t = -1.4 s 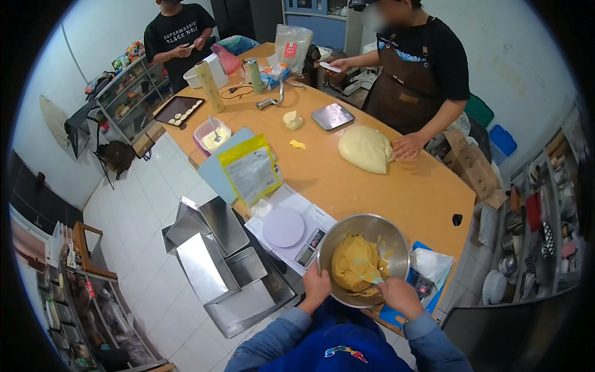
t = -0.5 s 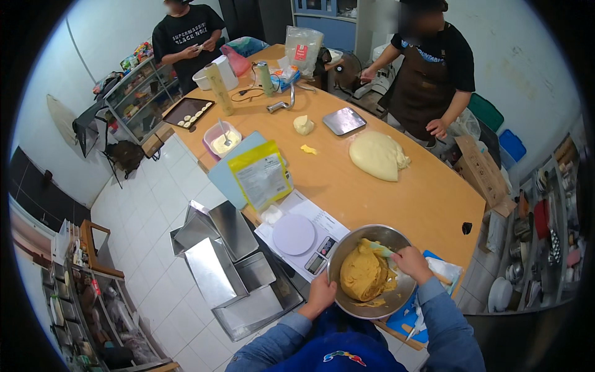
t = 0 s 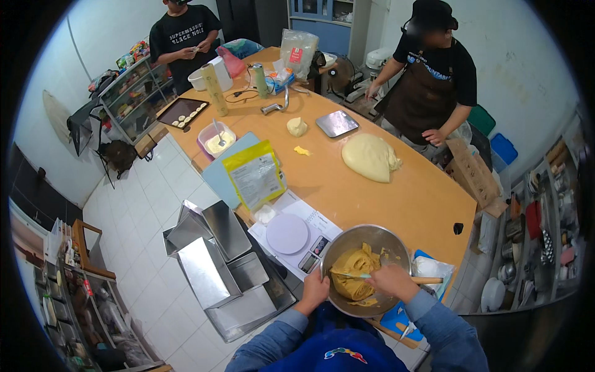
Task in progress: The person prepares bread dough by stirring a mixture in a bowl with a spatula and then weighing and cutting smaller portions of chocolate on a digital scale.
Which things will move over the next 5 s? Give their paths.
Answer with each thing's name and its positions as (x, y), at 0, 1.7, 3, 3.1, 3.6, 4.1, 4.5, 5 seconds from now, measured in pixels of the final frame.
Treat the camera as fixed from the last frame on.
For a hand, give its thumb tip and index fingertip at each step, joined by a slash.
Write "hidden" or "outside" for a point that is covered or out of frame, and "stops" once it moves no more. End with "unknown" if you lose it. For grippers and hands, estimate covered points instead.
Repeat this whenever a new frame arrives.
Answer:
green spatula with wooden handle: (386, 278) (393, 281) (421, 272) (416, 260) (404, 269) (369, 305) (380, 296) (389, 290)
right hand: (367, 282)/(379, 282) (386, 274)/(392, 283) (405, 264)/(409, 268) (400, 256)/(402, 260) (402, 274)/(407, 274) (356, 291)/(356, 303) (367, 278)/(368, 282) (379, 285)/(383, 290)

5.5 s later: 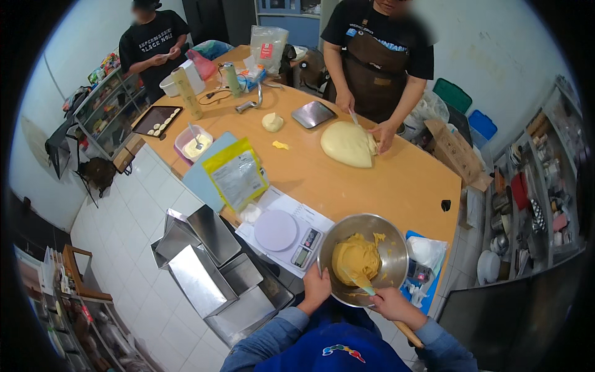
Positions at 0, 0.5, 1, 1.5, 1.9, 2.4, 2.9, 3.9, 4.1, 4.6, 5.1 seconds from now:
steel mixing bowl with yellow dough: (363, 260) (361, 260) (360, 262) (357, 262) (360, 260) (361, 259) (360, 260) (361, 258) (359, 254) (357, 249) (367, 232)
green spatula with wooden handle: (381, 303) (371, 286) (395, 298) (375, 295) (397, 297) (395, 278) (417, 274) (381, 282) (387, 276) (399, 271) (415, 240)
left hand: (325, 268)/(323, 257) (323, 272)/(320, 260) (321, 270)/(317, 261) (318, 272)/(314, 264) (324, 271)/(318, 264) (326, 261)/(315, 257) (323, 263)/(315, 262) (319, 259)/(315, 260) (326, 264)/(320, 258) (337, 275)/(338, 265) (348, 255)/(348, 256)
right hand: (369, 297)/(374, 303) (363, 268)/(357, 277) (382, 290)/(381, 298) (364, 287)/(366, 292) (387, 297)/(391, 295) (390, 277)/(390, 273) (401, 270)/(403, 271) (368, 279)/(369, 280) (373, 269)/(377, 270) (418, 278)/(422, 271) (403, 294)/(407, 298)

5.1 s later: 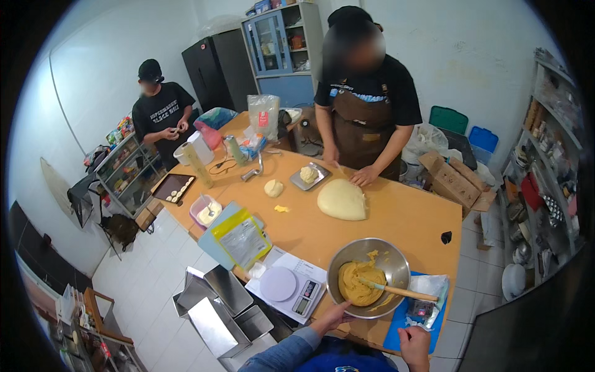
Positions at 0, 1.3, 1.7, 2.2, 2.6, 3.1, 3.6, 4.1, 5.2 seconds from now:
white digital kitchen scale: (289, 289) (293, 291) (303, 313) (319, 323) (345, 326) (354, 323) stops
left hand: (351, 301)/(353, 302) (285, 291)/(277, 286) (293, 314)/(287, 307) (309, 322)/(299, 315) (337, 326)/(328, 319) (341, 324)/(334, 323) (341, 323)/(339, 323) (334, 325)/(329, 327) (374, 343)/(372, 323)
right hand: (400, 331)/(406, 335) (377, 345)/(386, 343) (389, 321)/(390, 317) (395, 302)/(392, 297) (394, 309)/(393, 307) (374, 341)/(375, 334) (384, 334)/(387, 328) (412, 312)/(430, 302) (410, 312)/(426, 300)

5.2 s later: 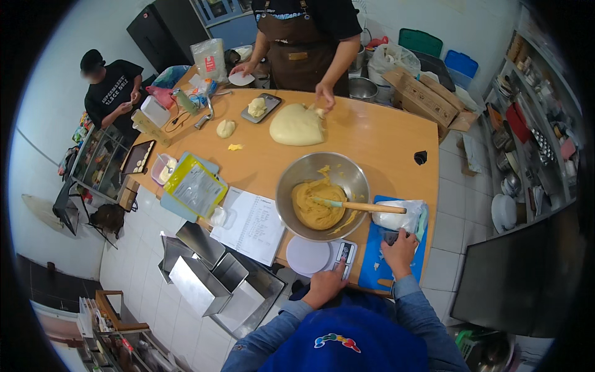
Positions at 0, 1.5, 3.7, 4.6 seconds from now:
chocolate block in plastic wrapper: (392, 239) (400, 246) (381, 257) (307, 256)
left hand: (349, 281)/(343, 258) (324, 257)/(314, 238) (301, 268)/(291, 257) (279, 275)/(269, 267)
right hand: (386, 243)/(403, 229) (392, 249)/(405, 237) (374, 262)/(388, 242) (305, 269)/(305, 246)

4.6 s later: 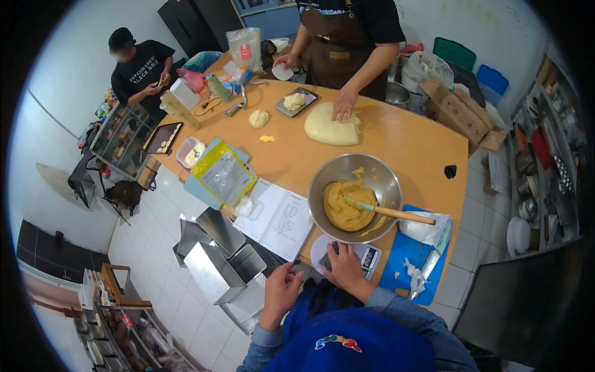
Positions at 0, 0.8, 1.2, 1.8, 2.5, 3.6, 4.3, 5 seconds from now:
crumpled white paper scrap: (415, 277) (415, 277) (416, 278) (409, 282) (402, 273) (387, 290) (388, 291) (387, 286)
left hand: (301, 274)/(293, 264) (315, 262)/(307, 252) (314, 268)/(306, 259) (325, 277)/(316, 267) (319, 275)/(313, 264) (378, 276)/(386, 282) (377, 285)/(385, 285) (381, 284)/(386, 287)
right hand: (326, 269)/(330, 246) (429, 278)/(434, 277) (419, 278)/(424, 276) (421, 279)/(430, 274) (406, 275)/(411, 270) (380, 285)/(381, 278) (375, 288)/(378, 273) (386, 282)/(376, 276)

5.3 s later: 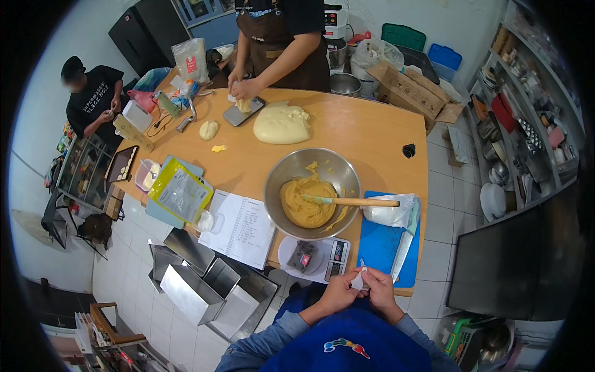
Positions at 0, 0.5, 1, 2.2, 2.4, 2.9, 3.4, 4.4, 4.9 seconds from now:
chocolate block in plastic wrapper: (302, 256) (302, 256) (302, 256) (302, 256) (302, 256) (302, 256) (302, 256) (305, 252) (365, 289)
kitchen knife with pale green handle: (406, 238) (406, 238) (406, 238) (406, 238) (406, 238) (405, 239) (414, 259) (412, 294) (401, 277)
left hand: (363, 284)/(369, 277) (354, 275)/(358, 273) (360, 276)/(364, 270) (297, 273)/(288, 265) (290, 267)/(280, 259) (289, 269)/(279, 261) (287, 276)/(277, 267) (309, 263)/(298, 254) (363, 291)/(361, 288)
right hand: (363, 274)/(353, 271) (360, 277)/(352, 269) (362, 272)/(358, 266) (399, 259)/(407, 256) (388, 274)/(404, 261) (415, 231)/(413, 225) (433, 259)/(432, 251) (400, 309)/(403, 316) (393, 290)/(388, 295)

